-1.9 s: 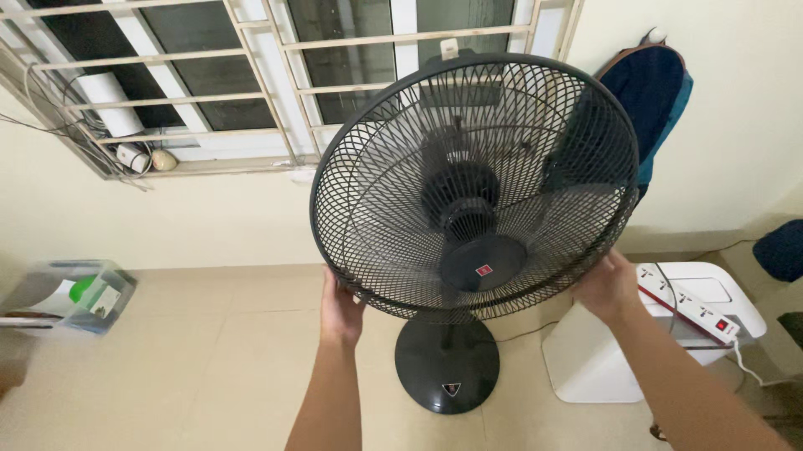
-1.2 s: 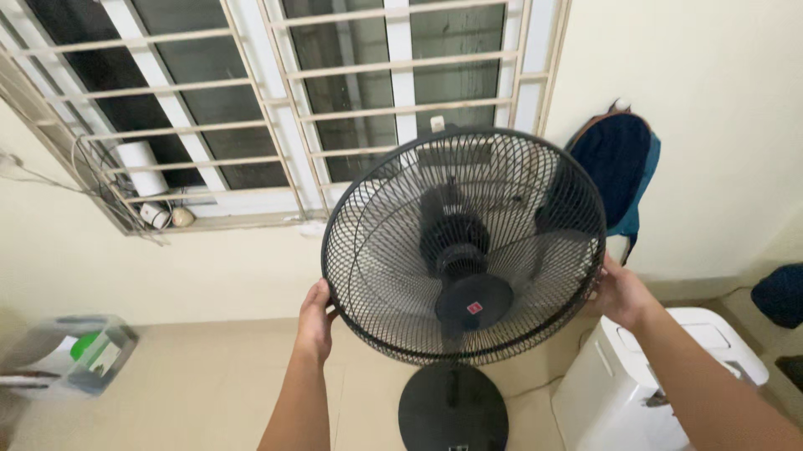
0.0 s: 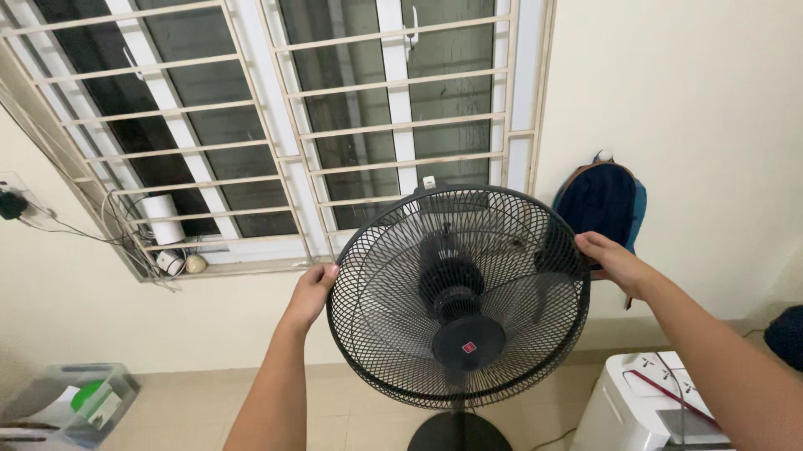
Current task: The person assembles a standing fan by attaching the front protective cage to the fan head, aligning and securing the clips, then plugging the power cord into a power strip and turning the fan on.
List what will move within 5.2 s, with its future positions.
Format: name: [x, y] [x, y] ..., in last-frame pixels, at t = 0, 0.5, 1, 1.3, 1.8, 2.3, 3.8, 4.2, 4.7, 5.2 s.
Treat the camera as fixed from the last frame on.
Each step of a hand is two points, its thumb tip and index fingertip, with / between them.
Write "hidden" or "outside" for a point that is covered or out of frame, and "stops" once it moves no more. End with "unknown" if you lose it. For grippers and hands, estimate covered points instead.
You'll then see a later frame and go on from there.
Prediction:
left hand: [335, 267]/[341, 273] [363, 239]/[358, 240] [358, 237]/[356, 240] [385, 228]/[369, 232] [404, 208]/[390, 219] [443, 201]/[418, 191] [439, 200]/[420, 193] [424, 207]/[401, 203] [384, 232]/[364, 241] [350, 240]/[345, 243]
right hand: [579, 237]/[568, 246] [558, 219]/[556, 219] [551, 217]/[548, 224] [533, 216]/[535, 214] [517, 202]/[521, 209] [497, 205]/[503, 199] [455, 197]/[469, 192] [471, 205]/[485, 194] [523, 225]/[531, 214] [562, 222]/[547, 220]

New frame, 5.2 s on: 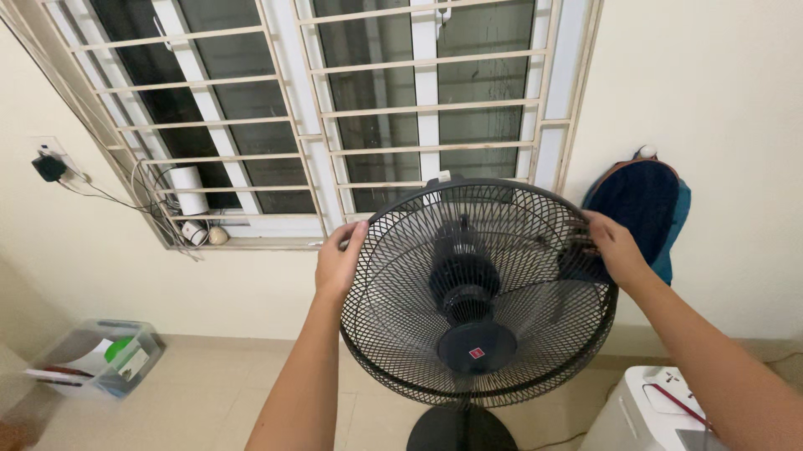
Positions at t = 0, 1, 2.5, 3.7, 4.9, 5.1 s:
black standing fan with round wire cage: [474, 298] [479, 297] [474, 302] [470, 317] stops
left hand: [363, 223]/[358, 226] [355, 228]/[371, 240] [456, 210]/[415, 188] [447, 254]/[415, 235] [451, 262]/[413, 228] [458, 273]/[417, 224]
right hand: [592, 219]/[575, 216] [612, 243]/[589, 252] [538, 220]/[544, 198] [531, 267]/[543, 231] [568, 279]/[589, 238] [607, 305]/[635, 259]

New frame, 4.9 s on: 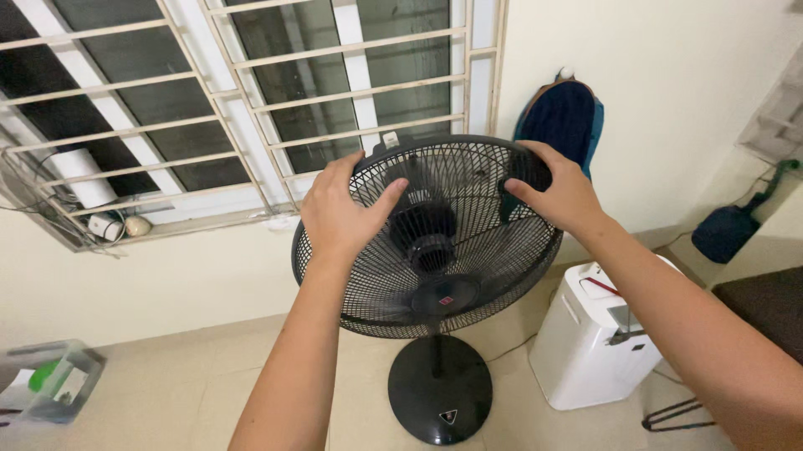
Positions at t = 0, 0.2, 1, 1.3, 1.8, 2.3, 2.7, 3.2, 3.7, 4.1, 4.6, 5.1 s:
black standing fan with round wire cage: [429, 246] [432, 240] [451, 273] stops
left hand: [404, 184]/[361, 158] [412, 192]/[365, 151] [572, 306]/[558, 242] [620, 281]/[596, 234] [652, 263]/[624, 233] [654, 260]/[622, 239] [662, 268]/[630, 250] [669, 275]/[641, 263] [653, 292]/[629, 284] [635, 312]/[612, 303] [629, 322]/[610, 317] [636, 332]/[618, 327]
right hand: [509, 185]/[522, 145] [542, 202]/[561, 159] [670, 273]/[703, 245] [738, 288]/[771, 264] outside outside [792, 301]/outside [748, 287]/[760, 273] [729, 276]/[745, 270] [723, 271]/[739, 268] [726, 283]/[743, 283] [720, 287]/[737, 286]

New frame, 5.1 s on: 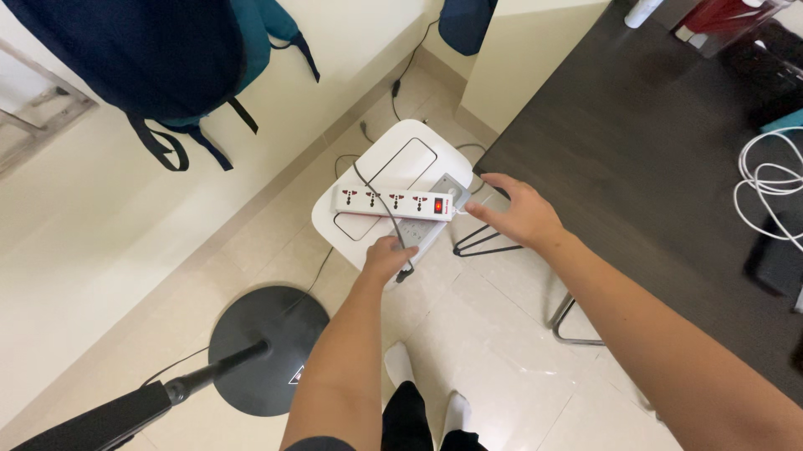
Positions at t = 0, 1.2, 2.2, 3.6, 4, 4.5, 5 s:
dark power plug with cord: [404, 274] [352, 275] [359, 297] [229, 274] [222, 240] [255, 241] [264, 219]
left hand: [415, 251]/[399, 243] [328, 202]/[334, 206] [276, 232]/[267, 226] [250, 264]/[237, 236] [225, 244]/[225, 229] [224, 224]/[269, 255] [235, 196]/[275, 232]
right hand: [467, 209]/[486, 179] [431, 256]/[434, 221] [365, 285]/[345, 262] [431, 227]/[424, 187] [452, 225]/[438, 181] [457, 219]/[437, 180] [423, 188]/[404, 156]

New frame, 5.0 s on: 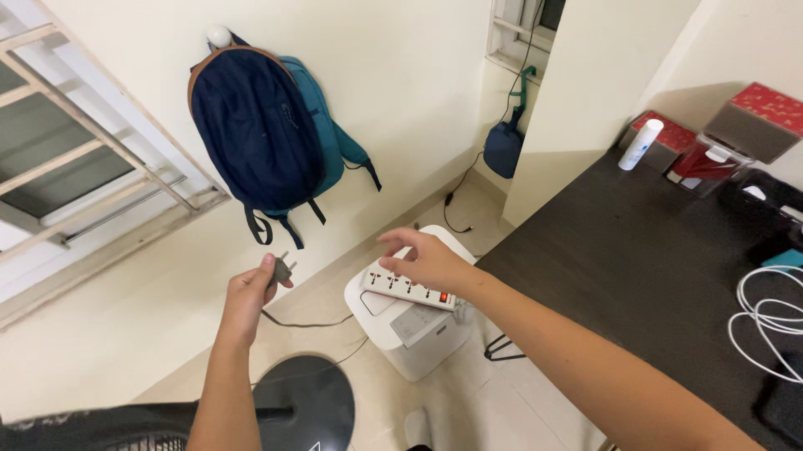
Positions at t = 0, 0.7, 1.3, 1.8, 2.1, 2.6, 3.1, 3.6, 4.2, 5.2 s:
dark power plug with cord: [280, 271] [315, 255] [337, 261] [357, 267] [361, 271] [357, 273] [362, 268] stops
left hand: [268, 255]/[290, 284] [315, 242]/[316, 259] [334, 260]/[329, 266] [347, 269]/[353, 267] [352, 271]/[356, 268] [349, 272]/[353, 269] [354, 267]/[358, 264] [360, 266]/[364, 264] [362, 260]/[362, 261] [357, 264]/[356, 264]
right hand: [382, 265]/[379, 243] [385, 244]/[385, 228] [393, 255]/[394, 241] [393, 257]/[396, 245] [385, 263]/[390, 253] [381, 258]/[387, 251] [382, 260]/[388, 253] [381, 260]/[387, 254] [382, 262]/[390, 256] [385, 266]/[392, 260]

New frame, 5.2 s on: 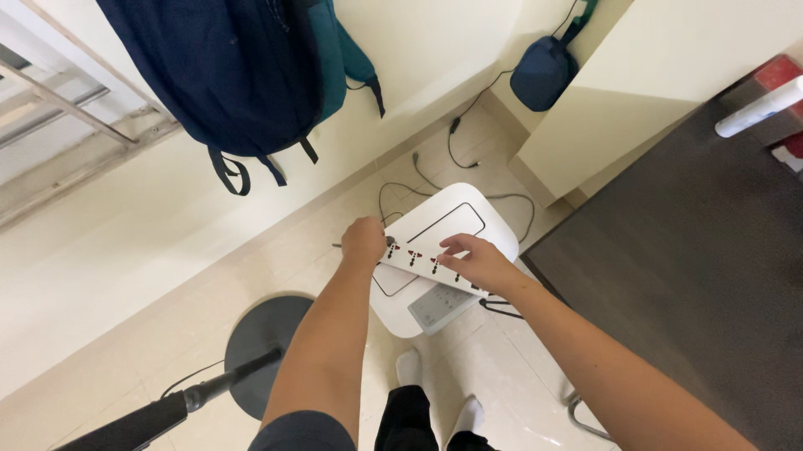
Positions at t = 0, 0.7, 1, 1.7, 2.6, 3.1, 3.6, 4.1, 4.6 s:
left hand: [380, 236]/[378, 236] [384, 240]/[385, 238] [390, 237]/[391, 237] [393, 247]/[393, 241] [394, 245]/[397, 244] [389, 246]/[387, 239] [398, 240]/[390, 242] stops

